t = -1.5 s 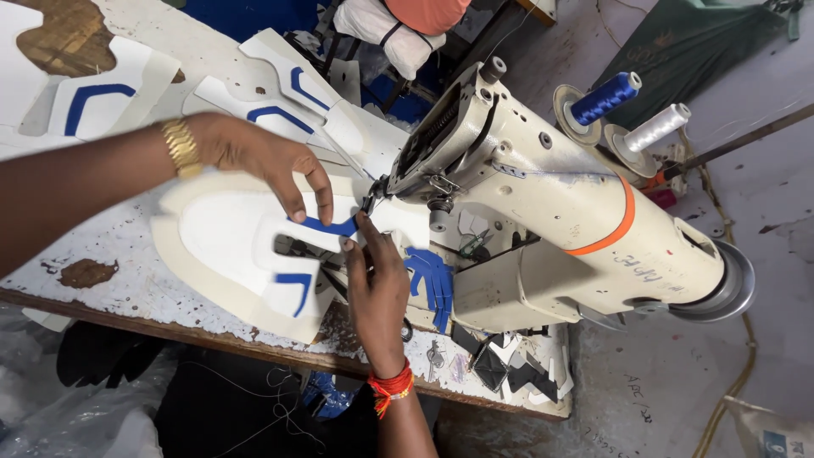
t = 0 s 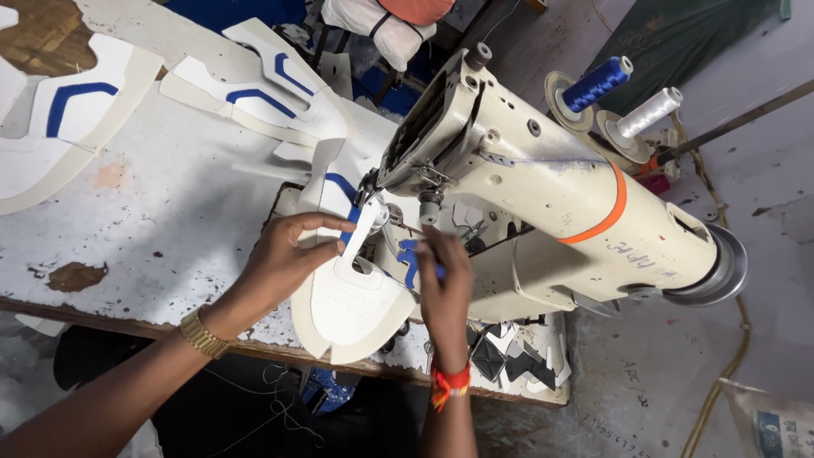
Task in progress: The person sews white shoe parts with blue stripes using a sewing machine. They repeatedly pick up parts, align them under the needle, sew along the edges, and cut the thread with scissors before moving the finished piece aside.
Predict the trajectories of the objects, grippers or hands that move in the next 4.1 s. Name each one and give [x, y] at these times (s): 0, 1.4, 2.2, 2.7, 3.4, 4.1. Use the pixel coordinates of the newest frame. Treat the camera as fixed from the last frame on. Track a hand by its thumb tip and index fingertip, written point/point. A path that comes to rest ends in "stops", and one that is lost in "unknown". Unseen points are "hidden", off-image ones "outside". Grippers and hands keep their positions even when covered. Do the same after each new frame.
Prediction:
white shoe upper with blue stripes: [350, 274] [372, 270] [375, 238] [374, 221] stops
white shoe upper with blue stripes: [265, 95] [265, 95] [265, 95] [265, 95] [234, 156] [218, 170]
black scissors: [394, 333] [394, 333] [394, 333] [351, 307] [320, 355] [261, 308]
left hand: [343, 249]/[354, 231] [353, 250]/[360, 232] [355, 207]/[353, 199] [314, 199]/[295, 180] [279, 211]/[260, 178] [276, 219]/[255, 183]
right hand: [417, 250]/[415, 228] [402, 284]/[413, 262] [412, 240]/[422, 224] [386, 329]/[388, 307] [342, 383]/[342, 347] [275, 328]/[293, 288]

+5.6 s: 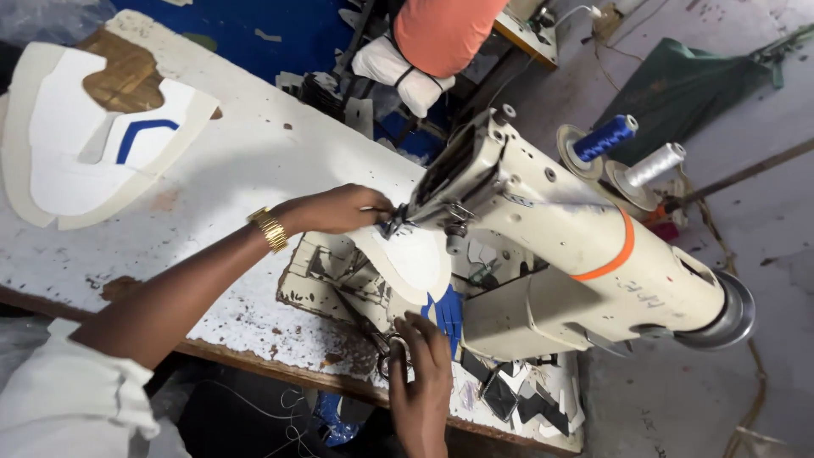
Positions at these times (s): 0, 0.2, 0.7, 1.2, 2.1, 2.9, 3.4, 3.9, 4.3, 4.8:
white shoe upper with blue stripes: [407, 254] [360, 256] [353, 272] [350, 270] [372, 250] [370, 250] [373, 250] [392, 230] [391, 222] [407, 228]
white shoe upper with blue stripes: [95, 140] [95, 140] [95, 140] [95, 140] [95, 140] [95, 140] [95, 140] [95, 140] [95, 140] [112, 124]
black scissors: [375, 333] [388, 304] [388, 304] [388, 304] [388, 304] [388, 304] [388, 304] [388, 304] [388, 304] [359, 311]
left hand: [387, 219]/[393, 218] [379, 237]/[375, 229] [375, 243]/[376, 227] [374, 239]/[373, 220] [374, 225]/[371, 199] [378, 223]/[370, 192] [374, 224]/[368, 198] [384, 204]/[397, 195] [389, 204]/[392, 195] [172, 179]/[118, 131]
right hand: [398, 352]/[401, 322] [396, 316]/[406, 275] [405, 266]/[403, 228] [405, 277]/[394, 234] [391, 254]/[397, 214] [412, 267]/[404, 220] [411, 260]/[404, 219] [403, 263]/[407, 223] [400, 262]/[406, 221] [372, 344]/[389, 313]

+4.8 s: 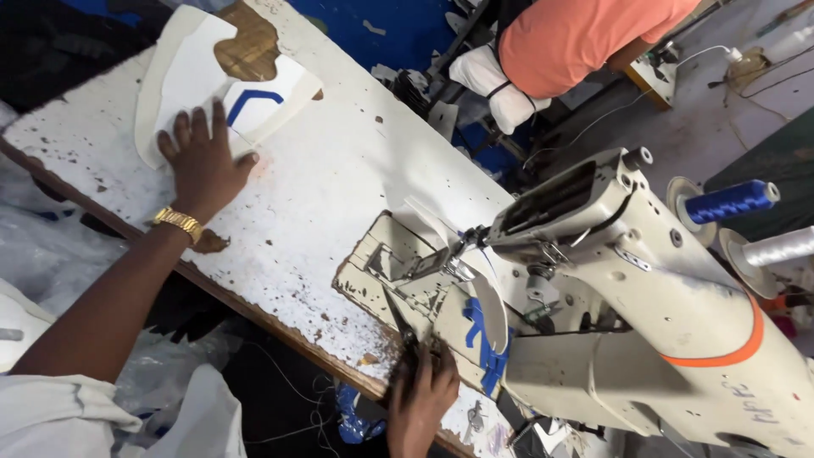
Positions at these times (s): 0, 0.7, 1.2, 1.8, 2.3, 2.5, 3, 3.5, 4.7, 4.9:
white shoe upper with blue stripes: [216, 95] [296, 281] [297, 297] [319, 281] [314, 285] [314, 286] [315, 289] [297, 305] [287, 302] [288, 304]
black scissors: [404, 337] [420, 347] stops
blue stripe piece: hidden hidden hidden hidden hidden hidden [482, 347] [402, 350] [288, 282] [288, 282]
stripe piece with white backing: hidden hidden hidden hidden hidden hidden [420, 346] hidden [442, 353] [442, 353]
left hand: [256, 159]/[222, 106] [308, 307]/[298, 261] [267, 318]/[277, 308] [277, 297]/[281, 288] [272, 301]/[271, 289] [272, 301]/[273, 287] [272, 305]/[276, 297] [273, 319]/[278, 306] [274, 324]/[278, 305] [277, 326]/[279, 306]
right hand: [406, 369]/[431, 343] [336, 338]/[371, 300] [340, 314]/[336, 294] [443, 339]/[450, 322] [490, 315]/[493, 307] [491, 313]/[497, 302] [472, 360]/[473, 363] [417, 360]/[424, 353] [296, 294]/[294, 282] [296, 294]/[293, 282]

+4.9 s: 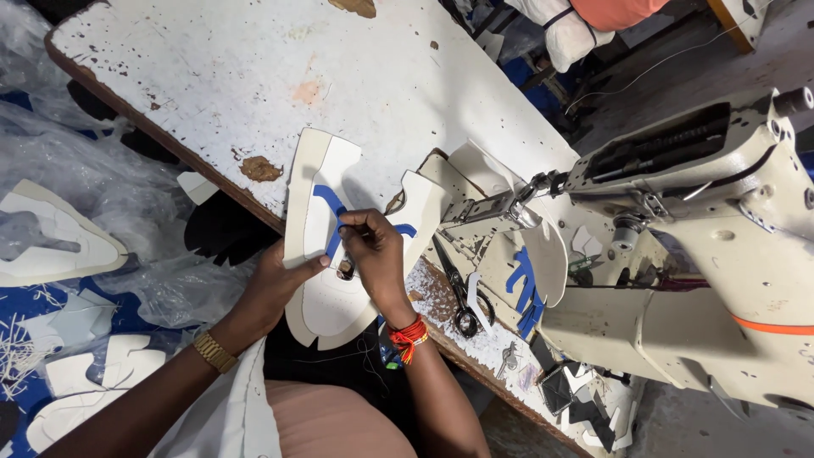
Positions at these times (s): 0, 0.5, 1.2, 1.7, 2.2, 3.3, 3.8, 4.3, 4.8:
white shoe upper with blue stripes: [350, 242] [350, 243] [373, 254] [389, 256] [420, 249] [434, 268] [428, 310] [426, 270] [427, 240]
blue stripe piece: [337, 219] [344, 219] [384, 235] [406, 238] [441, 233] [466, 259] [471, 312] [472, 267] [476, 245]
left hand: [325, 261]/[326, 242] [331, 265]/[331, 246] [359, 284]/[361, 266] [383, 287]/[377, 230] [415, 284]/[427, 267] [422, 299]/[440, 289] [420, 331]/[442, 327] [437, 263]/[451, 262] [444, 228]/[455, 234]
right hand: [344, 231]/[342, 219] [366, 233]/[361, 218] [384, 243]/[392, 218] [405, 245]/[409, 218] [437, 241]/[443, 213] [462, 270]/[471, 244] [478, 312]/[494, 281] [487, 271]/[496, 250] [492, 251]/[503, 230]

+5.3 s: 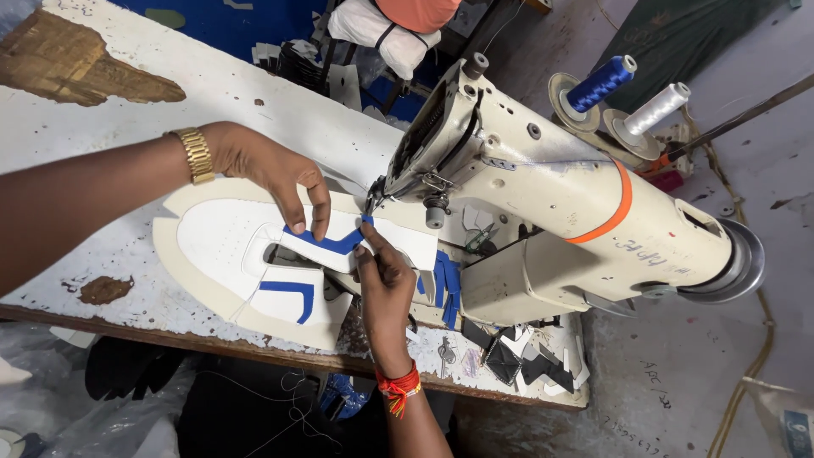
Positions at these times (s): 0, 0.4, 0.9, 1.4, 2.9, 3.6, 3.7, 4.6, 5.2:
white shoe upper with blue stripes: [286, 258] [280, 241] [285, 254] [321, 270] [368, 278] [380, 270] [380, 272] [375, 249] [375, 245]
blue stripe piece: [338, 246] [338, 235] [340, 236] [355, 231] [365, 217] [366, 219] [366, 219] [361, 197] [356, 183]
left hand: [297, 237]/[315, 239] [300, 222]/[317, 226] [304, 229]/[321, 230] [325, 248]/[339, 241] [360, 256]/[368, 240] [362, 259]/[372, 239] [363, 259]/[371, 237] [359, 234]/[358, 223] [357, 222]/[357, 212]
right hand: [360, 251]/[365, 227] [360, 249]/[368, 221] [365, 251]/[368, 219] [362, 255]/[371, 226] [428, 310]/[428, 276] [443, 287]/[466, 259] [425, 292]/[456, 267] [409, 275]/[432, 245] [420, 279]/[443, 254]

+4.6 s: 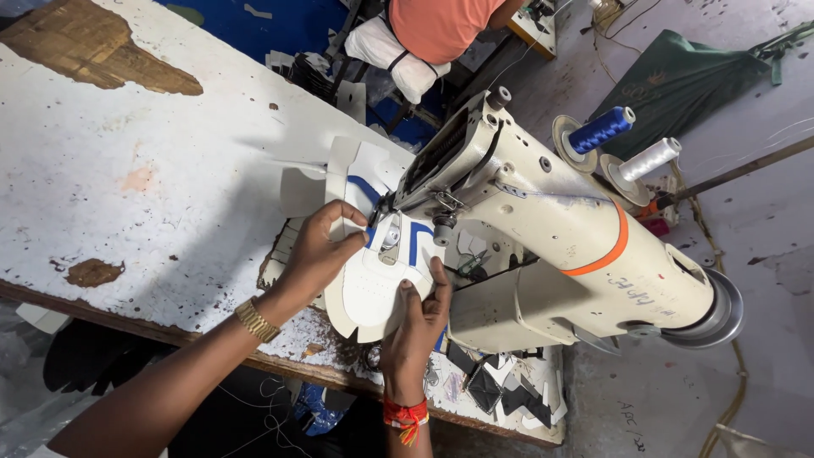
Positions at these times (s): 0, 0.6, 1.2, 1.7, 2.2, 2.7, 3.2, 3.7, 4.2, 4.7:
white shoe upper with blue stripes: [303, 184] [303, 184] [300, 190] [304, 191] [306, 152] [255, 187] [250, 186] [251, 180] [250, 183] [233, 179]
black scissors: [369, 354] [369, 354] [344, 339] [341, 352] [338, 366] [335, 372] [318, 320] [309, 317] [314, 293] [320, 302]
blue stripe piece: [371, 204] [368, 190] [345, 207] stops
left hand: [365, 239]/[365, 228] [364, 227]/[366, 217] [345, 187]/[314, 169] [340, 176]/[358, 165] [339, 166]/[344, 168] [296, 236]/[295, 222] [300, 237]/[295, 221] [299, 239]/[299, 220] [295, 237]/[292, 219] [294, 221]/[294, 215]
right hand: [408, 284]/[433, 259] [418, 291]/[442, 269] [356, 381]/[360, 349] [351, 397]/[361, 353] [355, 411]/[357, 362] [333, 405]/[347, 358] [319, 344]/[332, 303] [311, 336]/[323, 296] [340, 324]/[334, 280] [341, 339]/[334, 289]

